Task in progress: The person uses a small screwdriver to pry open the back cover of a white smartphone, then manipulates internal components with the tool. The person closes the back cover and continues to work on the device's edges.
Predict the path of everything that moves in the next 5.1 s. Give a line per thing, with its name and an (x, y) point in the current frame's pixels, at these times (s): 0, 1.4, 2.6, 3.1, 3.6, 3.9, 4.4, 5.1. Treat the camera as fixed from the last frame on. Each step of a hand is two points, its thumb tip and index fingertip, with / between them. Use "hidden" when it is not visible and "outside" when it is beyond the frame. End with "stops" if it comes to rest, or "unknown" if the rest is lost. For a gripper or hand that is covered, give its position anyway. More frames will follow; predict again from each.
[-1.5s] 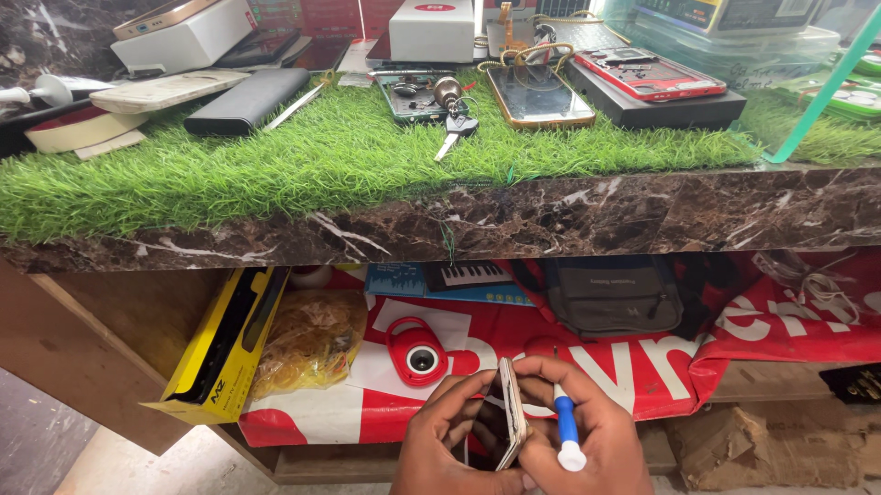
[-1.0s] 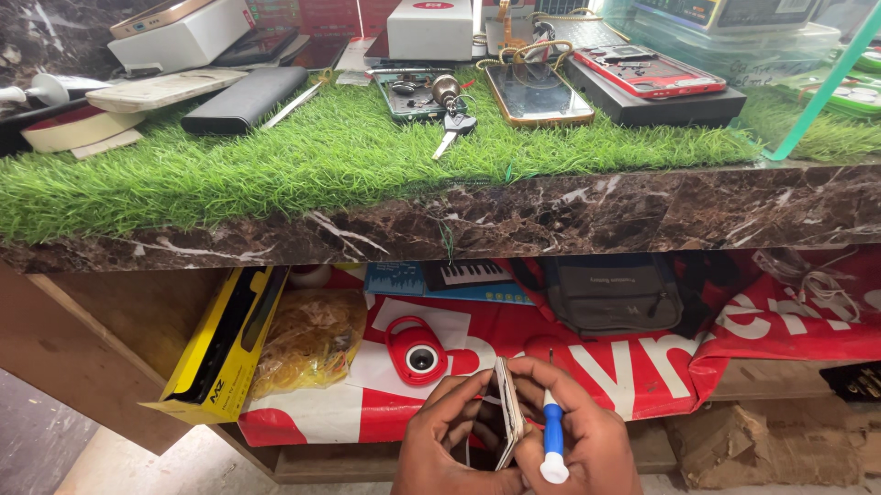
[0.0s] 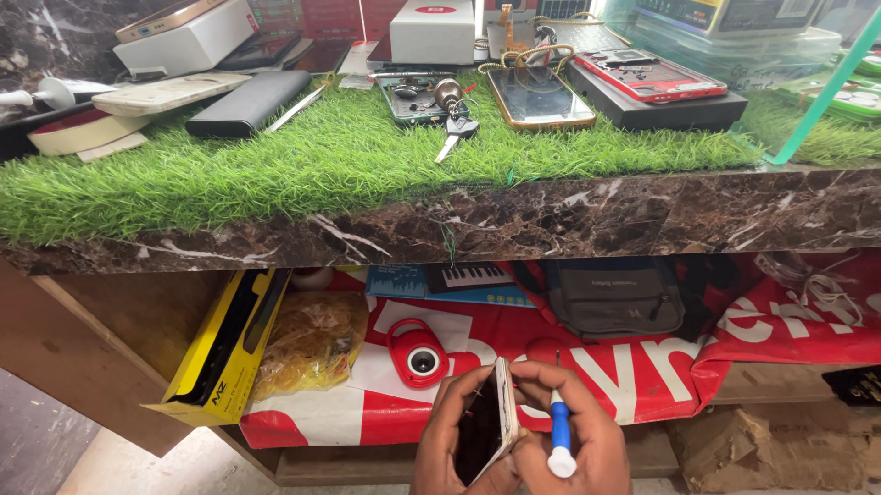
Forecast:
white and rose-gold Oppo smartphone: (490, 424) (495, 416) (472, 417) (471, 415) (455, 415) (461, 416) (497, 427) (500, 432)
small blue and white screwdriver: (560, 422) (571, 435) (569, 428) (537, 450) (523, 452) (560, 437) (618, 372) (606, 382)
left hand: (526, 448)/(494, 367) (520, 430)/(486, 361) (485, 423)/(458, 358) (476, 412)/(453, 361) (453, 414)/(445, 360) (456, 421)/(460, 358) (505, 457)/(495, 374) (507, 467)/(507, 381)
right hand: (527, 434)/(515, 367) (531, 420)/(531, 381) (508, 444)/(510, 396) (491, 453)/(493, 405) (471, 453)/(481, 418) (513, 429)/(503, 395) (608, 369)/(581, 365) (586, 392)/(567, 392)

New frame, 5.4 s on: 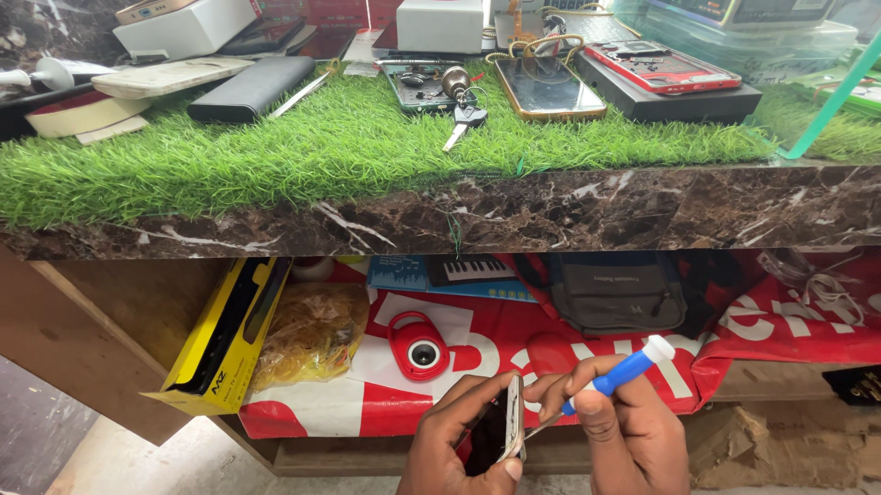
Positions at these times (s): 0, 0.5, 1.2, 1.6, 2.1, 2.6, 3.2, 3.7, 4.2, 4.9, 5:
small blue and white screwdriver: (610, 380) (606, 378) (608, 375) (613, 375) (595, 383) (580, 394) (595, 380) (597, 378) (581, 384) (588, 371) (585, 373)
left hand: (505, 464)/(511, 378) (514, 464)/(516, 380) (500, 463)/(511, 380) (502, 463)/(512, 381) (510, 465)/(503, 370) (505, 458)/(492, 359) (497, 459)/(507, 385) stops
right hand: (584, 393)/(566, 390) (584, 391)/(567, 391) (585, 384)/(565, 384) (587, 384)/(567, 384) (565, 401)/(559, 399) (562, 410)/(548, 392) (581, 391)/(557, 378) (575, 392)/(557, 378) (565, 399)/(547, 393) (579, 383)/(557, 374) (574, 386)/(552, 375)

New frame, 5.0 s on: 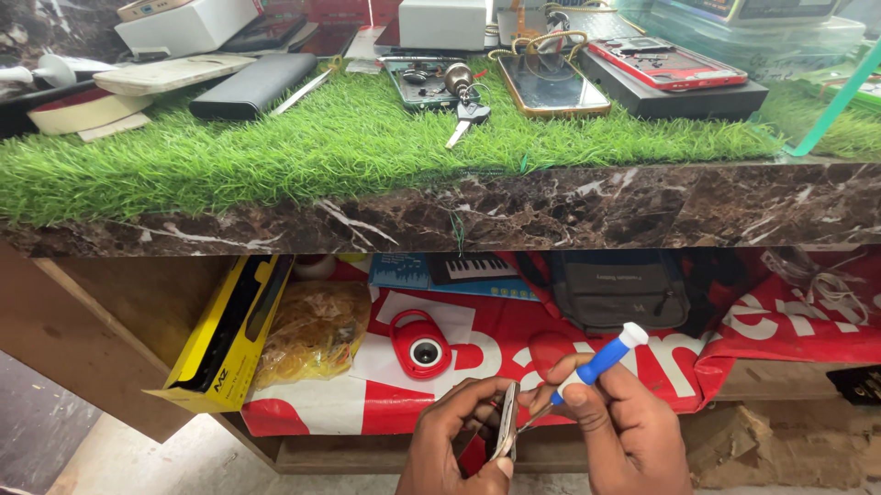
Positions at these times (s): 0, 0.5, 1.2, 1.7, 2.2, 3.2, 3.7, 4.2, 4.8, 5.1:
white and rose-gold Oppo smartphone: (505, 428) (508, 433) (513, 444) (508, 432) (509, 435) stops
small blue and white screwdriver: (588, 373) (584, 377) (578, 372) (588, 368) (583, 369) (572, 374) (590, 362) (582, 367) (575, 404) (575, 385)
left hand: (493, 467)/(511, 390) (496, 472)/(513, 393) (507, 480)/(518, 399) (498, 471)/(513, 390) (499, 475)/(514, 392) (516, 479)/(522, 398) (512, 474)/(518, 394) stops
right hand: (577, 386)/(555, 374) (568, 392)/(549, 382) (569, 388)/(550, 383) (580, 375)/(554, 375) (575, 384)/(550, 378) (557, 392)/(548, 389) (576, 377)/(557, 373) (567, 388)/(549, 381) (564, 419)/(545, 412) (563, 404)/(547, 399)

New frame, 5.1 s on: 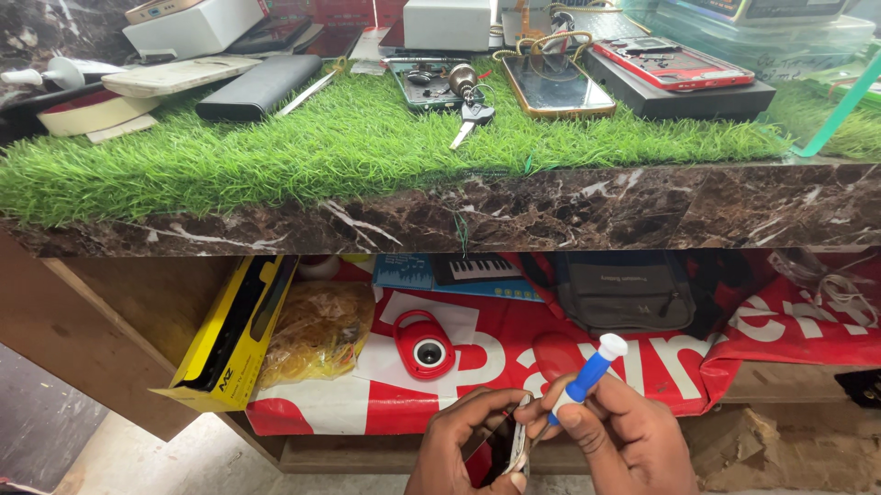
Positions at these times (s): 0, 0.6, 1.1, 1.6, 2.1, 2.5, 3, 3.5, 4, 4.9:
white and rose-gold Oppo smartphone: (516, 443) (510, 430) (519, 430) (490, 419) (498, 425) (504, 425) (505, 428) (500, 427) stops
small blue and white screwdriver: (580, 386) (593, 374) (621, 360) (568, 405) (551, 413) (550, 411) (555, 418) (554, 428) (552, 427) (549, 420)
left hand: (513, 475)/(522, 394) (504, 458)/(507, 384) (508, 464)/(518, 385) (489, 430)/(486, 356) (500, 431)/(490, 366) (507, 430)/(491, 367) (505, 430)/(491, 367) (503, 427)/(488, 368) stops
right hand: (567, 405)/(551, 400) (587, 385)/(558, 376) (619, 374)/(594, 369) (523, 429)/(529, 373) (509, 446)/(510, 382) (515, 442)/(517, 388) (518, 444)/(516, 388) (524, 457)/(508, 401) (522, 455)/(508, 399) (511, 452)/(507, 395)

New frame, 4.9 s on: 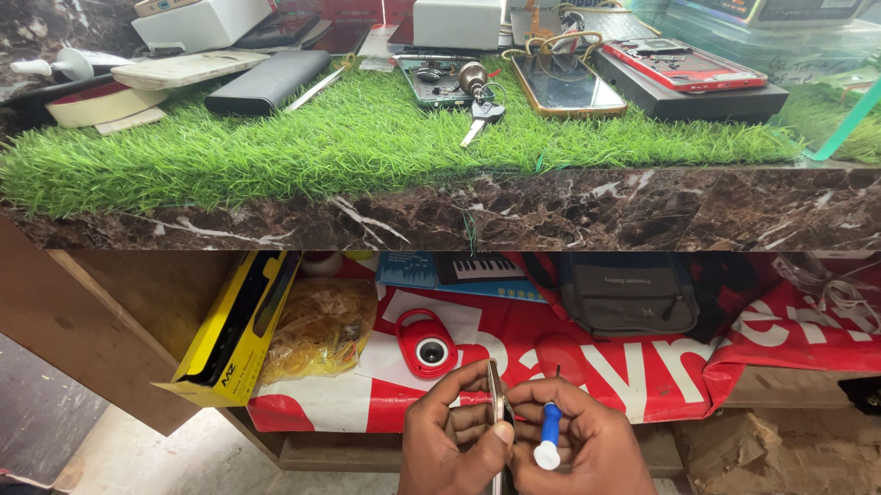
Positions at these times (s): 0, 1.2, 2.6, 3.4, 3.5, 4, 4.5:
white and rose-gold Oppo smartphone: (498, 426) (496, 427) (510, 441) (513, 448) stops
small blue and white screwdriver: (551, 421) (638, 399) (624, 414) (614, 409) (612, 404) stops
left hand: (499, 428)/(487, 365) (492, 452)/(509, 369) (507, 473)/(527, 385) (508, 479)/(536, 399) stops
right hand: (513, 452)/(509, 395) (655, 395)/(581, 386) (580, 415)/(579, 417) (577, 420)/(572, 426) (581, 418)/(573, 424) (588, 408)/(575, 415) (580, 415)/(575, 420)

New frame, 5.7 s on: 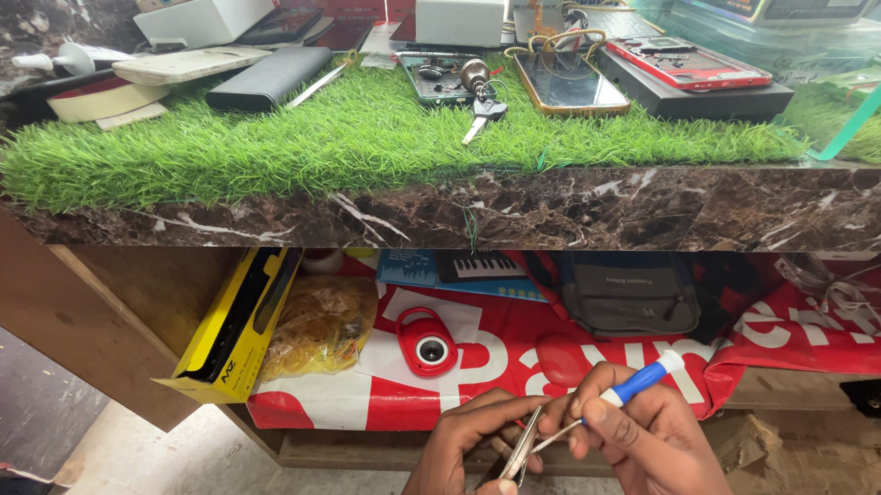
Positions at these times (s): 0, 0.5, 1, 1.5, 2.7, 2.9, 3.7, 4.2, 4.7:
white and rose-gold Oppo smartphone: (520, 452) (500, 438) (483, 441) (482, 447) (488, 456) (488, 458) (506, 467) (458, 435) (448, 413)
small blue and white screwdriver: (618, 393) (635, 391) (638, 394) (639, 424) (636, 432) (634, 428) (629, 419) (638, 396) (528, 426)
left hand: (511, 482)/(540, 401) (487, 451)/(517, 379) (428, 415)/(509, 379) (424, 412)/(526, 394) (435, 445)/(538, 413) (435, 450)/(538, 419) (459, 480)/(548, 434) (399, 392)/(497, 363) (397, 379)/(440, 336)
right hand: (603, 406)/(581, 414) (602, 378)/(584, 360) (627, 370)/(574, 346) (603, 410)/(597, 399) (592, 412)/(595, 425) (592, 413)/(595, 423) (592, 413)/(601, 426) (619, 376)/(589, 380) (459, 475)/(510, 361)

